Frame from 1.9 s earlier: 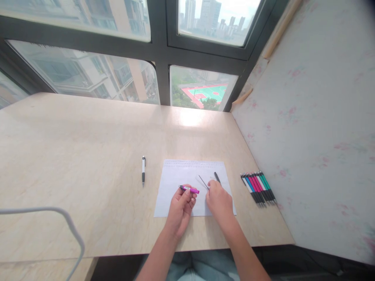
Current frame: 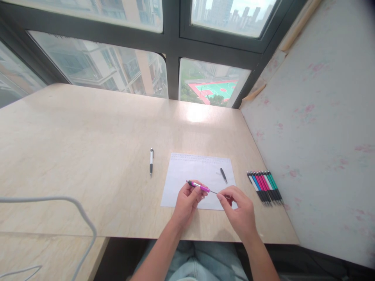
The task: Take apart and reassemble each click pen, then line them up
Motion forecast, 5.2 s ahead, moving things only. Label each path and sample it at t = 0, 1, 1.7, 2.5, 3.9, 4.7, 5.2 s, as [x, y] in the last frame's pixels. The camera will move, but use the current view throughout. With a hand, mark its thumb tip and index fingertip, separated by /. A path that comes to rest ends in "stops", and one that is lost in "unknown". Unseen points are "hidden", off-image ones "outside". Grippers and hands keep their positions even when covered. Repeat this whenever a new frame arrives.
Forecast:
purple click pen barrel: [199, 186] [189, 180] [189, 181] [192, 181] [191, 181] [197, 184] [200, 186]
thin ink refill: [216, 194] [204, 183] [205, 181] [209, 183] [207, 181] [215, 188] hidden
black pen grip section: [224, 175] [224, 175] [224, 175] [224, 175] [223, 182] [229, 191] [217, 191]
left hand: [201, 188]/[201, 186] [189, 182]/[189, 180] [190, 182]/[189, 179] [194, 183]/[192, 180] [192, 182]/[191, 179] [198, 185]/[197, 183] [201, 187]/[200, 185]
right hand: [220, 196]/[222, 203] [220, 176]/[217, 173] [220, 182]/[218, 180] [224, 188]/[221, 186] [230, 187]/[228, 186] [238, 195]/[235, 191] [225, 195]/[223, 192]

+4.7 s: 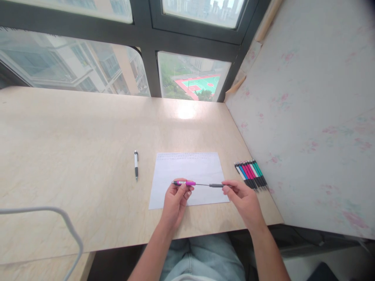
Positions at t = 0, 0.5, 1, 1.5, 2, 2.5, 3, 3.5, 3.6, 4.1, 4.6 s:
black pen grip section: [216, 186] [204, 187] [207, 189] [204, 185] stops
right hand: [224, 188]/[222, 184] [212, 190]/[211, 188] [216, 184]/[218, 201] [215, 187]/[214, 188] [216, 186]/[214, 186] [215, 185]/[214, 190] [213, 187]/[212, 189] [214, 187]/[211, 195] [212, 189]/[210, 193] [213, 188]/[212, 191] [214, 187]/[212, 196]

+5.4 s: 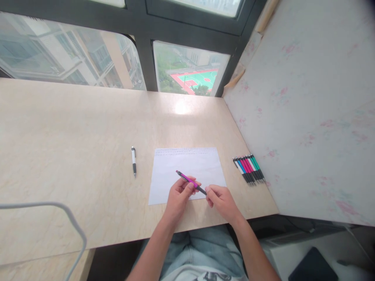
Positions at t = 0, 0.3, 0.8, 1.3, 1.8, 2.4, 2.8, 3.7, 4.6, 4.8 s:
purple click pen barrel: [189, 180] [201, 182] [215, 179] [225, 176] [232, 174] [229, 175] [229, 176] [231, 157] [223, 151] [224, 152]
black pen grip section: [202, 190] [198, 205] [208, 191] [216, 191] [221, 188] [218, 189] [219, 191] hidden hidden hidden
left hand: [193, 184]/[194, 180] [202, 190]/[204, 187] [207, 195]/[208, 189] [202, 189]/[204, 189] [195, 185]/[197, 184] [199, 187]/[201, 185] stops
right hand: [207, 188]/[210, 203] [207, 185]/[205, 176] [217, 178]/[221, 169] [225, 178]/[232, 167] [232, 177]/[240, 166] [228, 177]/[237, 166] [228, 179]/[236, 167] [216, 149]/[215, 154] [212, 147]/[214, 155] [213, 147]/[215, 155]

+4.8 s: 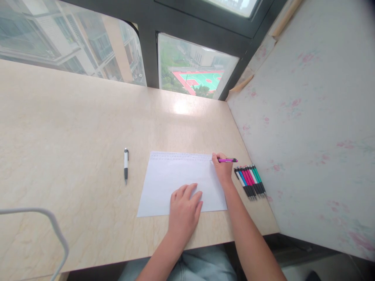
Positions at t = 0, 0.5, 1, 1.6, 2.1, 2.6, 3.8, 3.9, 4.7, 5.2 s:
purple click pen barrel: [226, 161] [230, 159] [237, 167] [235, 182] [236, 185] [239, 183] [239, 179] stops
black pen grip section: hidden hidden [223, 177] [235, 207] [238, 207] hidden hidden hidden hidden hidden
right hand: [215, 155]/[216, 163] [219, 155]/[218, 162] [228, 162]/[226, 157] [232, 184]/[235, 173] [236, 189]/[234, 176] [240, 195]/[238, 189] [244, 194]/[244, 197] [244, 194]/[244, 197] [246, 193]/[249, 194] [245, 192]/[246, 194]

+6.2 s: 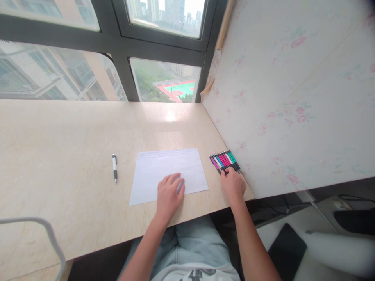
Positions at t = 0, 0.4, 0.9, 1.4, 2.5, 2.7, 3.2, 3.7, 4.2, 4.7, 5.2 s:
white click pen with black grip: [115, 168] [115, 168] [115, 168] [115, 168] [115, 168] [116, 164] [148, 173] [172, 172] [172, 173] [167, 174] [163, 171]
left hand: [182, 186]/[185, 182] [182, 186]/[185, 182] [182, 186]/[185, 182] [182, 186]/[185, 182] [122, 178]/[122, 171] [120, 167]/[116, 165] [145, 168]/[146, 169] [170, 175]/[167, 173] [170, 176]/[171, 178] [167, 176]/[173, 178] [158, 173]/[165, 175]
right hand: [224, 172]/[226, 172] [226, 172]/[226, 174] [225, 173]/[225, 174] [229, 175]/[228, 174] [194, 181]/[192, 182] [195, 181]/[193, 182] [191, 182]/[188, 182] [188, 173]/[185, 182] [188, 166]/[186, 181] [184, 168]/[184, 183] [177, 168]/[177, 182]

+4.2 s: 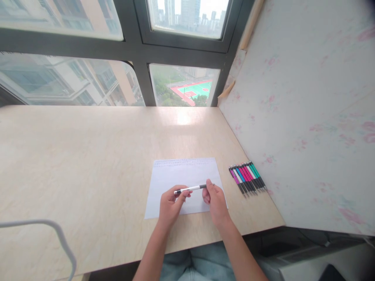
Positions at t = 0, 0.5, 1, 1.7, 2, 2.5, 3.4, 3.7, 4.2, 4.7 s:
white click pen with black grip: [192, 189] [187, 190] [183, 187] [186, 192] [191, 197] [184, 190] [187, 192] [189, 192] [191, 191] [194, 190]
left hand: [188, 191]/[189, 192] [186, 191]/[191, 193] [176, 186]/[183, 189] [189, 197]/[192, 189] [194, 201]/[198, 192] [181, 191]/[187, 196] [185, 192]/[189, 190] [186, 192]/[189, 192] stops
right hand: [208, 180]/[205, 196] [204, 182]/[202, 199] [197, 183]/[196, 198] [197, 178]/[200, 196] [198, 182]/[206, 198] [192, 181]/[196, 197] [197, 190]/[197, 191] [200, 186]/[200, 191] [201, 192]/[202, 186] [203, 193]/[204, 188]

